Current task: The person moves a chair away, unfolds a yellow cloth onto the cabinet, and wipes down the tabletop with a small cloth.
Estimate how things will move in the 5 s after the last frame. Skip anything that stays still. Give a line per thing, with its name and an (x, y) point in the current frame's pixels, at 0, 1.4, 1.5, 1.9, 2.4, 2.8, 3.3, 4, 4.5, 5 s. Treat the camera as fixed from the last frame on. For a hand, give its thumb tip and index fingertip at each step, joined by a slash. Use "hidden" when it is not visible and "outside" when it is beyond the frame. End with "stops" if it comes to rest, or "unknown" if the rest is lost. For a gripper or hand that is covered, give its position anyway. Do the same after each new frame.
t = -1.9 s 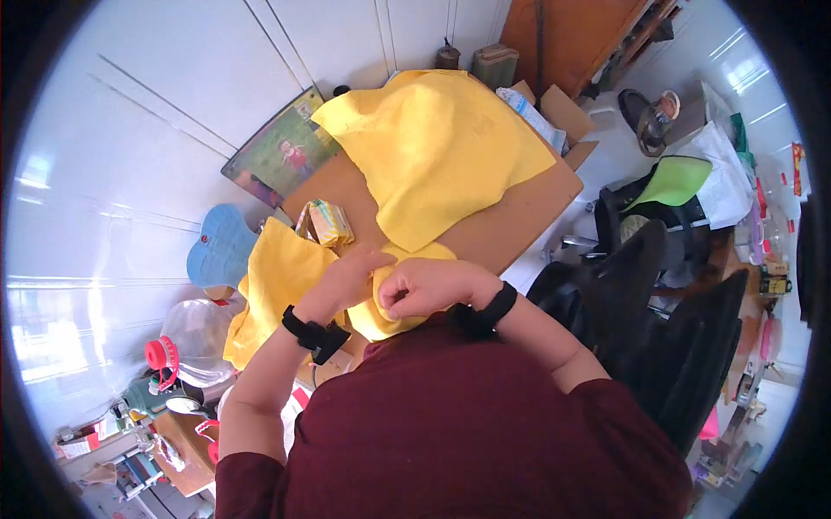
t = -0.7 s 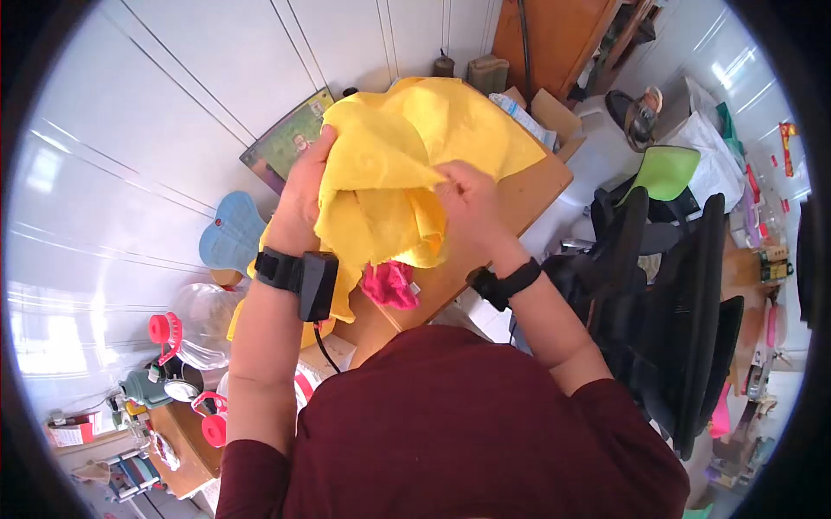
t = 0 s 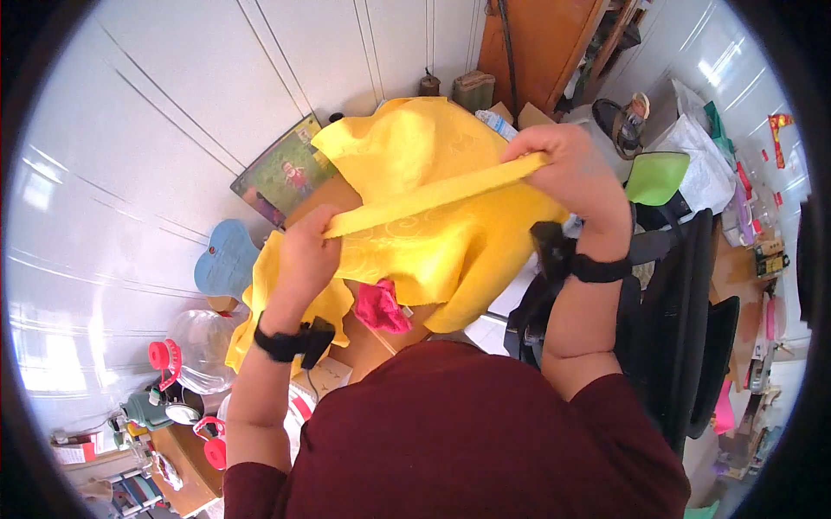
yellow cloth: (441, 240) (421, 141) (420, 144) (416, 170) (401, 161) (404, 158) (404, 158) (413, 144) (431, 149) (408, 129)
yellow cloth: (275, 301) (275, 301) (275, 301) (275, 301) (275, 301) (293, 297) (269, 297) (239, 319) (235, 310) (245, 240)
left hand: (333, 235)/(341, 217) (402, 219)/(406, 216) (406, 224)/(409, 222) (390, 258)/(391, 248) (262, 279)/(252, 281) (262, 282)/(254, 288) (232, 297)/(232, 305) (180, 341)/(185, 338) (153, 333)/(161, 327) (137, 228)/(156, 217)
right hand: (527, 169)/(515, 158) (517, 157)/(510, 150) (520, 164)/(512, 157) (530, 176)/(527, 168) (428, 197)/(424, 190) (371, 262)/(369, 258) (340, 205)/(343, 192) (340, 133)/(331, 112) (376, 125)/(378, 117) (315, 181)/(299, 147)

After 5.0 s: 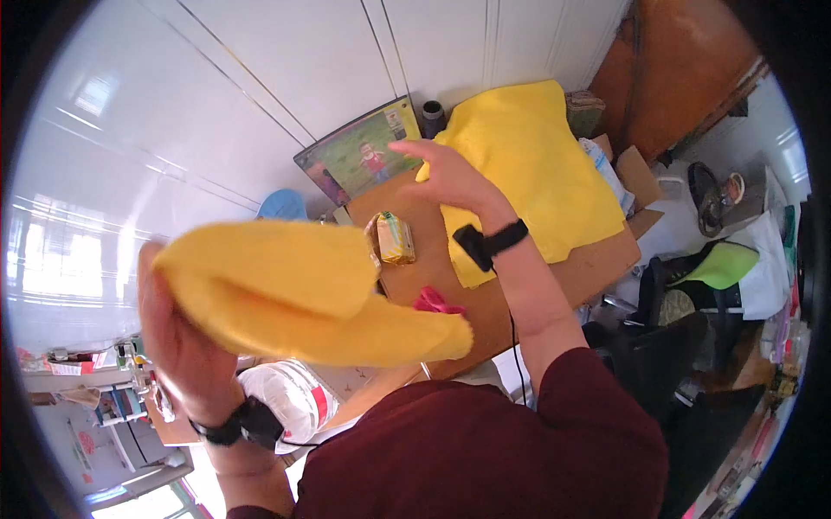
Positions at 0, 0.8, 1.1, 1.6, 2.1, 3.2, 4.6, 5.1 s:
yellow cloth: (305, 292) (536, 288) (529, 292) (540, 279) (535, 300) (536, 149) (511, 192) (518, 189)
left hand: (154, 273)/(182, 257) (554, 266)/(494, 137) (504, 229)/(531, 197) (613, 232)/(638, 120) (614, 273)/(584, 201) outside (470, 271)/(466, 235) (403, 243)/(376, 214)
right hand: (402, 196)/(390, 147) (529, 184)/(588, 175) (570, 250)/(605, 221) (578, 193)/(580, 147) (587, 188)/(632, 202) (707, 101)/(709, 103) (614, 227)/(621, 203) (503, 254)/(513, 228)

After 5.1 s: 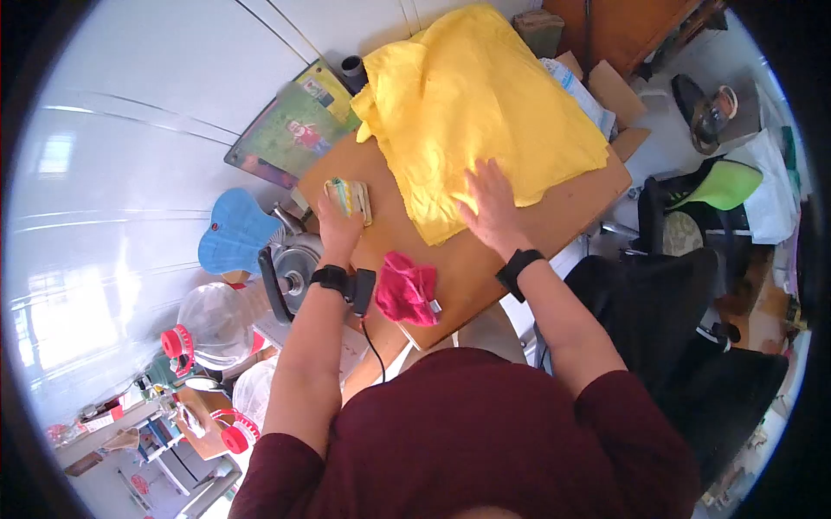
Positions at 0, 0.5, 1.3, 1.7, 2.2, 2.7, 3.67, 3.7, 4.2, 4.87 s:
small pink cloth: (406, 289) (406, 289) (398, 286) (460, 256) (581, 176) (609, 168) (325, 177) (326, 176) (389, 169) (424, 312)
yellow snack packet: (348, 200) (350, 130) (360, 124) stops
left hand: (354, 212)/(321, 190) (339, 146)/(337, 122) (354, 207)/(351, 186) (395, 293)/(391, 272) (445, 264)/(451, 232) (422, 230)/(403, 201) (330, 335)/(328, 325) (330, 336)/(328, 327) unknown
right hand: (464, 203)/(469, 172) (465, 211)/(462, 181) (397, 317)/(388, 290) (469, 281)/(456, 265) (578, 186)/(583, 167) (597, 181)/(605, 162) (332, 193)/(316, 179) (332, 188)/(316, 176) (398, 189)/(393, 163) (421, 338)/(412, 316)

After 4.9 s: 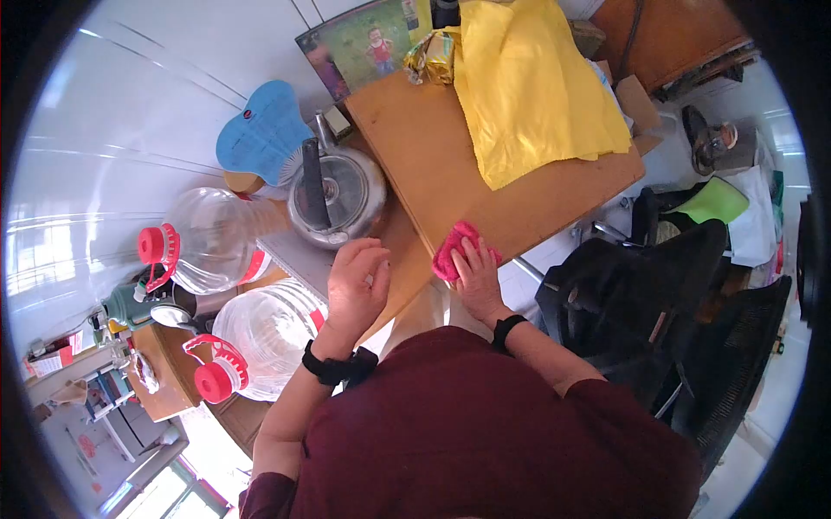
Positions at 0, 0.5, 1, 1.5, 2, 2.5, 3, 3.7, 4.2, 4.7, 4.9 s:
small pink cloth: (458, 250) (399, 147) (411, 283) (383, 272) (382, 272) (384, 260) (400, 237) (382, 340) (345, 361) (338, 351) (369, 357)
white spiral-bound calendar: (299, 263) (299, 263) (299, 263) (299, 263) (299, 263) (299, 263) (299, 263) (299, 263) (316, 281) (314, 283) (342, 304)
left hand: (385, 262)/(386, 255) (385, 357)/(384, 349) (324, 418)/(325, 415) (312, 432)/(313, 430) (314, 425)/(314, 422) (313, 422)/(313, 420) (320, 425)/(320, 422) (320, 422)/(320, 418) (312, 425)/(311, 421) (294, 428)/(295, 424) (295, 426)/(296, 422)
right hand: (459, 272)/(456, 245) (402, 170)/(390, 146) (417, 296)/(406, 284) (394, 292)/(381, 283) (385, 260)/(378, 251) (390, 251)/(382, 235) (393, 226)/(392, 211) (379, 340)/(391, 327) (339, 327)/(341, 343) (352, 323)/(345, 329) (391, 339)/(386, 342)

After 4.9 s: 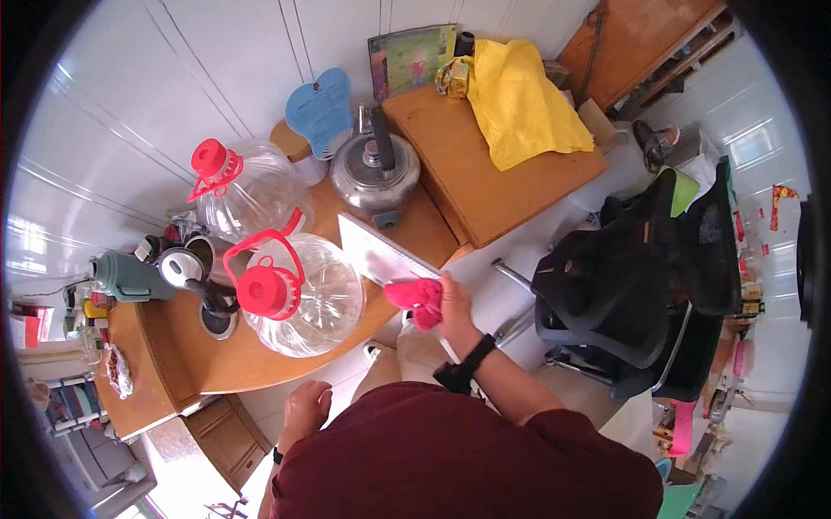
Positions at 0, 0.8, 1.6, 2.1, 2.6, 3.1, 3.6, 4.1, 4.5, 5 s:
small pink cloth: (417, 300) (547, 193) (511, 141) (477, 228) (325, 215) (319, 193) (369, 238) (424, 230) (308, 232) (352, 254)
white spiral-bound calendar: (384, 257) (518, 147) (480, 99) (470, 109) stops
left hand: (329, 393)/(329, 390) (347, 384)/(346, 381) (366, 372)/(364, 367) (353, 407)/(352, 404) (358, 441)/(357, 442) (371, 450)/(369, 453) (354, 439)/(352, 438) (356, 432)/(355, 431) (355, 435)/(355, 435) (343, 422)/(343, 420)
right hand: (442, 274)/(434, 282) (595, 175)/(575, 167) (533, 102)/(526, 113) (483, 196)/(473, 203) (340, 251)/(331, 233) (325, 206)/(321, 191) (392, 260)/(380, 248) (429, 254)/(422, 237) (325, 243)/(311, 237) (373, 277)/(364, 273)

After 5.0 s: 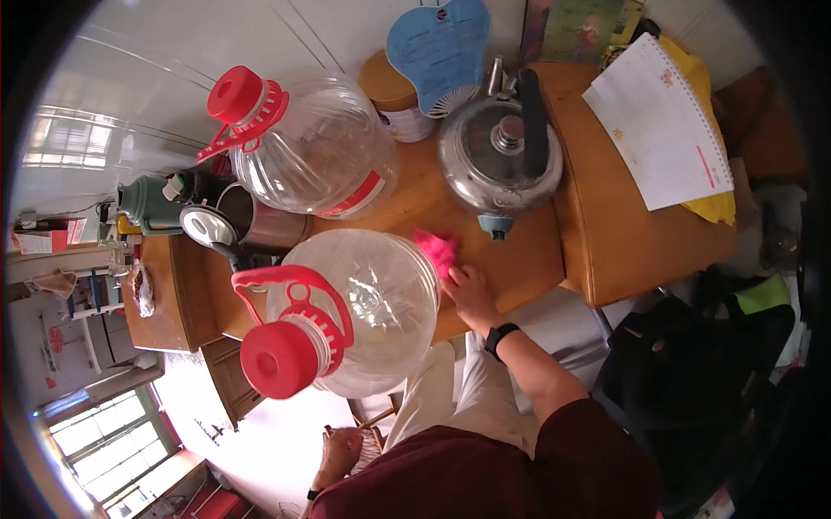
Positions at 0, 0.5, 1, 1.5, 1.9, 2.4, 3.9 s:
small pink cloth: (438, 252) (541, 233) (507, 298) (437, 390) (333, 426) (221, 429) outside
left hand: (359, 437)/(359, 433) (362, 439)/(362, 435) (300, 376)/(321, 358) (316, 364)/(348, 346) (336, 438)/(336, 417) (220, 447)/(231, 438) outside
right hand: (453, 290)/(444, 280) (537, 263)/(546, 240) (503, 324)/(498, 308) (453, 384)/(440, 378) (315, 414)/(308, 413) (210, 415)/(212, 411) outside

